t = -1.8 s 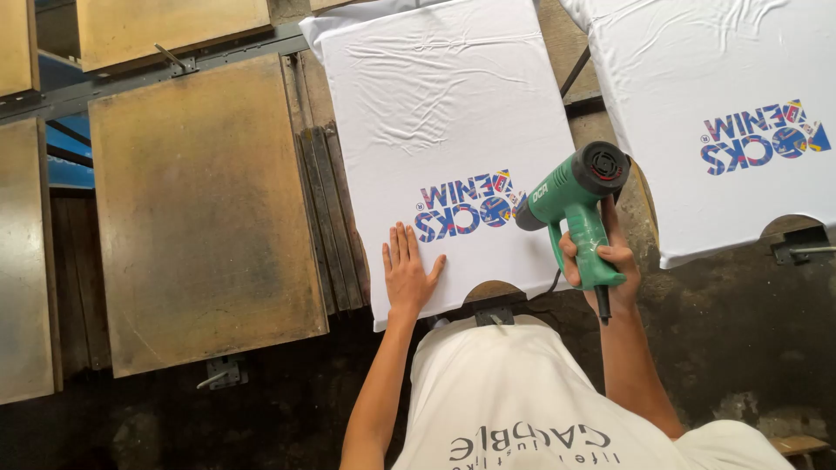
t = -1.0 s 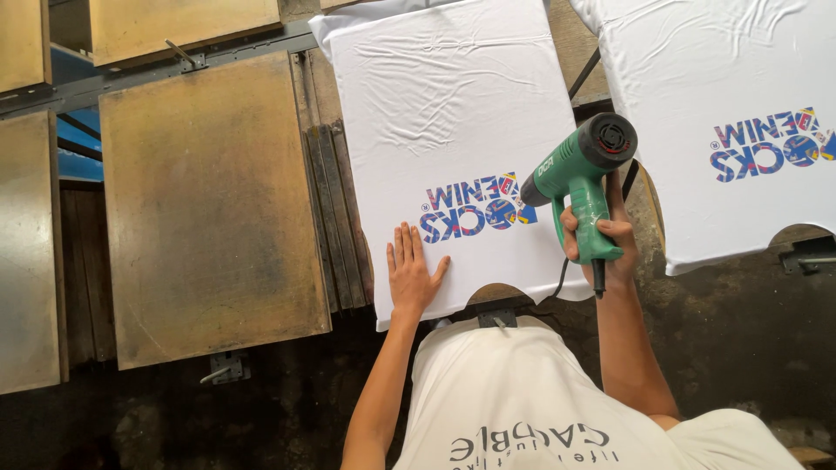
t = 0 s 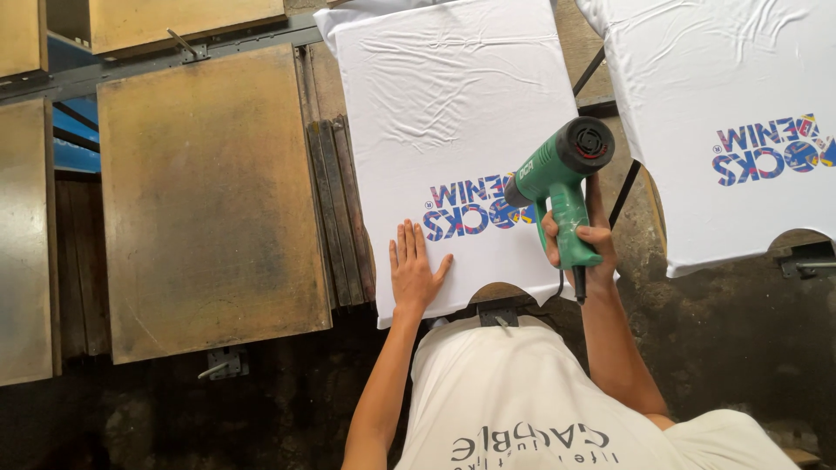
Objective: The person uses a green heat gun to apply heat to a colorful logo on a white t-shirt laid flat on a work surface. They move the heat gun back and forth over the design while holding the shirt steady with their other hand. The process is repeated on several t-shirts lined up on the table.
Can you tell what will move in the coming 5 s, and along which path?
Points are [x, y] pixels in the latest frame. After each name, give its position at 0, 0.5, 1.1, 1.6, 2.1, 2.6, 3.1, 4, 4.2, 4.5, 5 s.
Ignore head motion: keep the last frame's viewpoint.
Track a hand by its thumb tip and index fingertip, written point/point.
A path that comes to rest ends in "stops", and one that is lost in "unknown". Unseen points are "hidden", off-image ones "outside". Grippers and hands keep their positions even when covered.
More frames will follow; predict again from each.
green heat gun: [560, 170] [569, 183] [567, 200] [558, 199] [554, 190] [549, 177] [549, 169] [549, 171] [546, 175] [546, 189] [561, 198]
right hand: [579, 226]/[586, 163] [589, 238]/[597, 175] [588, 256]/[594, 192] [577, 256]/[582, 190] [576, 247]/[579, 179] [568, 234]/[572, 167] [564, 226]/[569, 162] [573, 227]/[568, 168] [569, 232]/[560, 175] [573, 244]/[562, 184] [583, 252]/[584, 188]

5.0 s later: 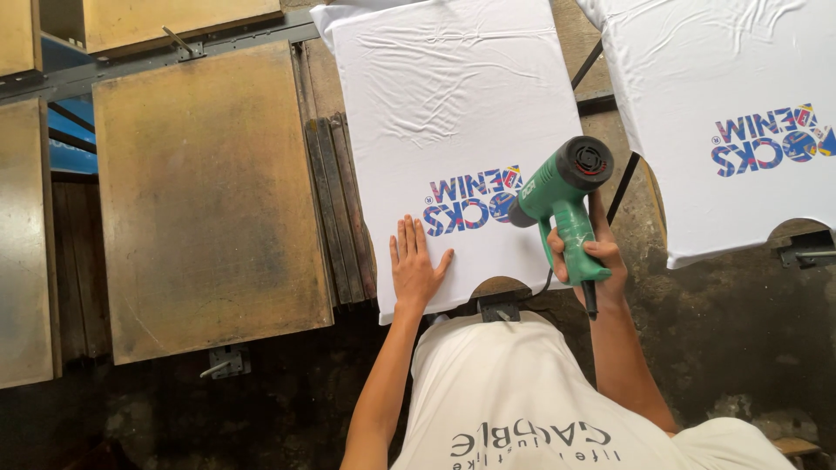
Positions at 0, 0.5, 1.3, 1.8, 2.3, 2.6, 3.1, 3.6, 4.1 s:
green heat gun: [563, 189] [572, 174] [549, 159] [542, 185] [547, 162] [565, 163] [558, 191] [542, 182] [552, 161]
right hand: [585, 242]/[585, 178] [590, 227]/[598, 165] [572, 214]/[573, 154] [572, 238]/[564, 172] [575, 217]/[565, 161] [580, 218]/[589, 158] [585, 244]/[584, 181] [564, 233]/[564, 170] [571, 216]/[576, 156]

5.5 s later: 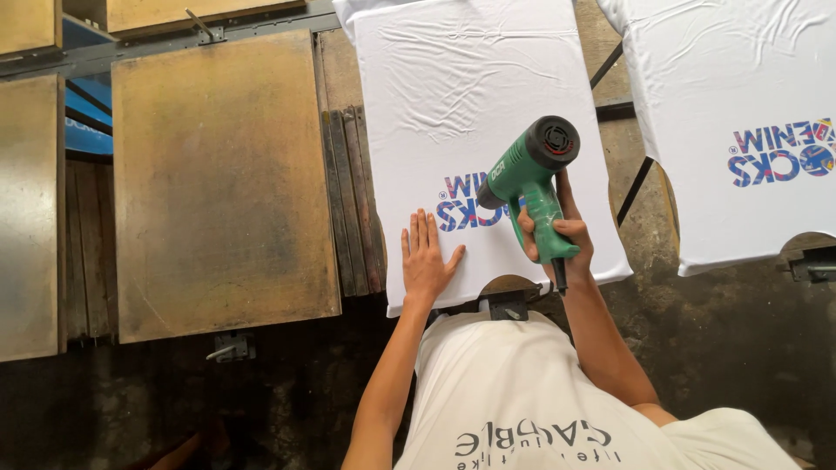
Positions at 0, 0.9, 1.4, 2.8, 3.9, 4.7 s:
green heat gun: [530, 170] [524, 165] [518, 170] [552, 182] [525, 195] [529, 195]
right hand: [555, 222]/[555, 160] [545, 216]/[546, 155] [550, 220]/[543, 157] [577, 234]/[576, 169] [551, 250]/[547, 184] [560, 249]/[554, 184]

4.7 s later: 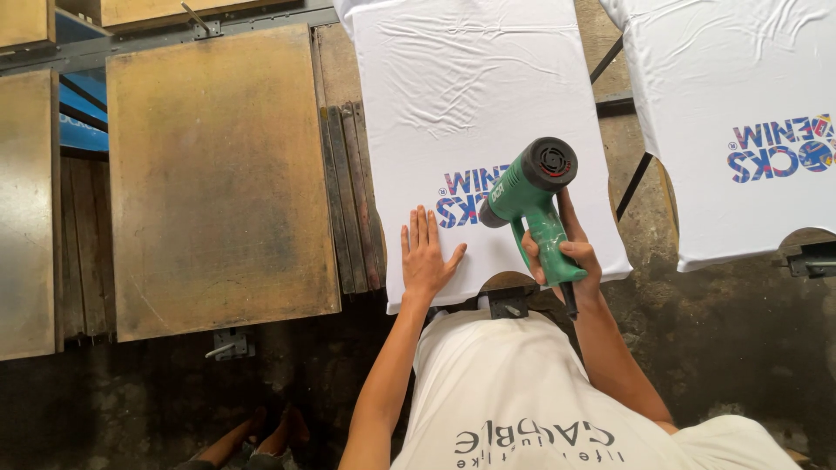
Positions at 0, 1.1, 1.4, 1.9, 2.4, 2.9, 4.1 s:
green heat gun: [530, 191] [544, 164] [531, 163] [547, 162] [554, 181] [529, 193] [527, 162]
right hand: [562, 245]/[555, 179] [562, 218]/[569, 156] [561, 215]/[554, 155] [568, 217]/[569, 154] [578, 232]/[577, 168] [566, 243]/[552, 184] [552, 212]/[551, 151]

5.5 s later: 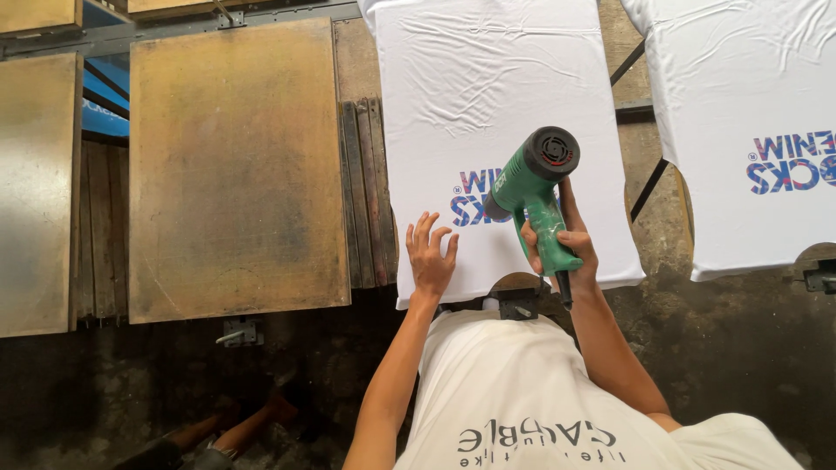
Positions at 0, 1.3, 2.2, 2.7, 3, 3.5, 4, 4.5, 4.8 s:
green heat gun: [534, 181] [536, 191] [513, 191] [515, 189] [524, 183] [526, 170] [519, 161] [509, 159] [510, 159]
left hand: [457, 235]/[451, 232] [460, 235]/[448, 218] [457, 234]/[444, 215] stops
right hand: [558, 234]/[557, 169] [564, 246]/[560, 180] [547, 242]/[536, 180] [552, 240]/[540, 173] [552, 235]/[546, 172] [554, 221]/[550, 160] [545, 214]/[543, 151] [533, 211]/[533, 147] [535, 210]/[535, 148]

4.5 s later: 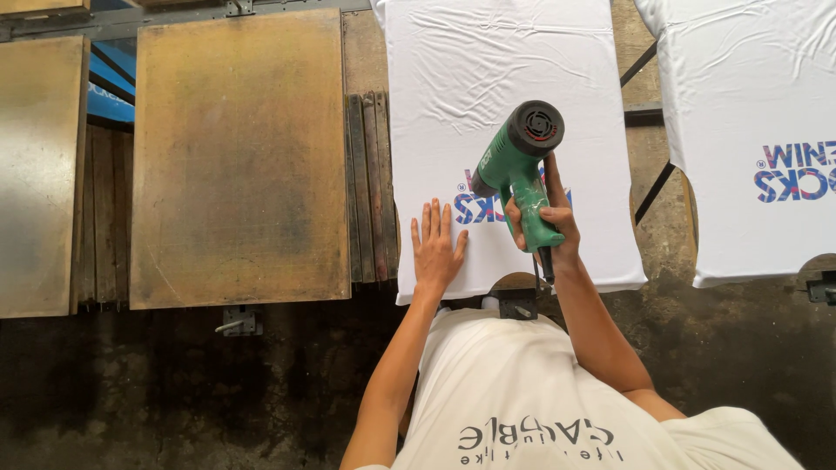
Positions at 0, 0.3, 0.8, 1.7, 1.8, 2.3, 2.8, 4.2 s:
green heat gun: [519, 157] [519, 157] [535, 175] [538, 161] [540, 160] [551, 182] [528, 190] [515, 186]
left hand: [466, 231]/[448, 204] [466, 231]/[448, 204] [466, 231]/[448, 204] [483, 244]/[480, 217] [482, 243]/[480, 218] [481, 242]/[479, 219] [463, 231]/[451, 204] [458, 228]/[442, 203]
right hand: [541, 210]/[543, 146] [543, 210]/[544, 146] [561, 228]/[558, 163] [563, 215]/[563, 152] [561, 216]/[565, 152] [579, 234]/[574, 169] [561, 240]/[552, 179] [543, 235]/[536, 172]

